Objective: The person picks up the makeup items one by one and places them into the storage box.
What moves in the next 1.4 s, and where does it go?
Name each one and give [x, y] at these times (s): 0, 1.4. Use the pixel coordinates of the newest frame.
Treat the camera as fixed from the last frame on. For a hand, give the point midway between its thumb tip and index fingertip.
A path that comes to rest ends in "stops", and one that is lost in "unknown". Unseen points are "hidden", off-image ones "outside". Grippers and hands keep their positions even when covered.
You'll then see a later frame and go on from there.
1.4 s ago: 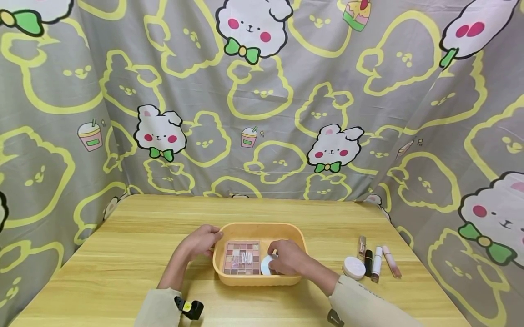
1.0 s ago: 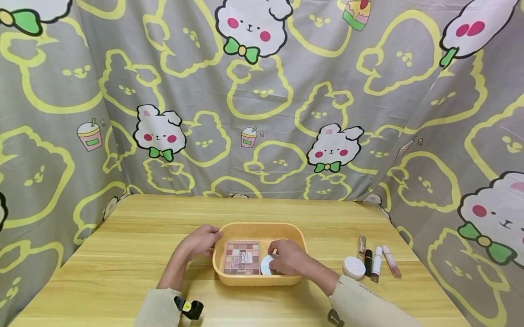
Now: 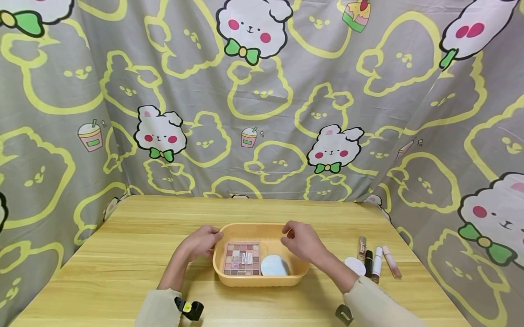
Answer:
right hand: [283, 239] [318, 239]

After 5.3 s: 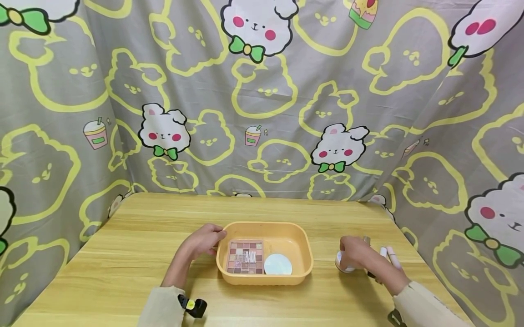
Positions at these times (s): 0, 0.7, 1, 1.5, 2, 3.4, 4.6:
round lilac-white powder jar: [346, 261] [346, 261] [346, 261] [343, 255] [337, 243] [313, 223] [286, 231]
right hand: [345, 261] [344, 261] [344, 261] [341, 255] [334, 243] [310, 222] [285, 232]

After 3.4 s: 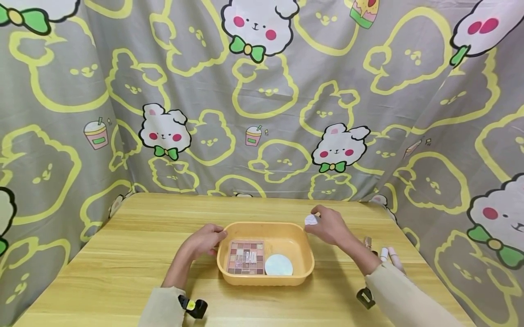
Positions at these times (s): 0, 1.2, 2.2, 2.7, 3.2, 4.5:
round lilac-white powder jar: [314, 223] [287, 231] [283, 240] [281, 244] [281, 245] [274, 245]
right hand: [311, 223] [286, 233] [281, 243] [278, 247] [280, 245] [275, 246]

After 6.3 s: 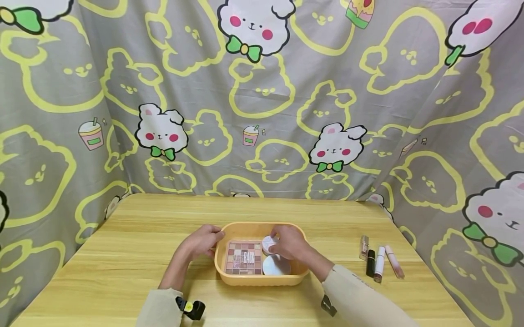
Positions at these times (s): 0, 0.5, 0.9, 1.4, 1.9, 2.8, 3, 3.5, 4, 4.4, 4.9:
right hand: [271, 245] [278, 235] [289, 225] [300, 224] [314, 226] [337, 233] [343, 232] [356, 232] [362, 237] [367, 244] [368, 247]

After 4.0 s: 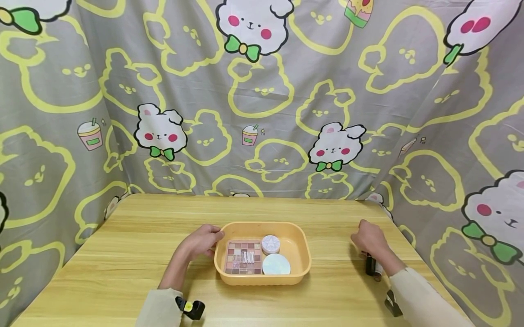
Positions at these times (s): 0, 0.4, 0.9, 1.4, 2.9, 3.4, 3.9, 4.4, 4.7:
right hand: [362, 237] [367, 243] [367, 246] [363, 244] [361, 247] stops

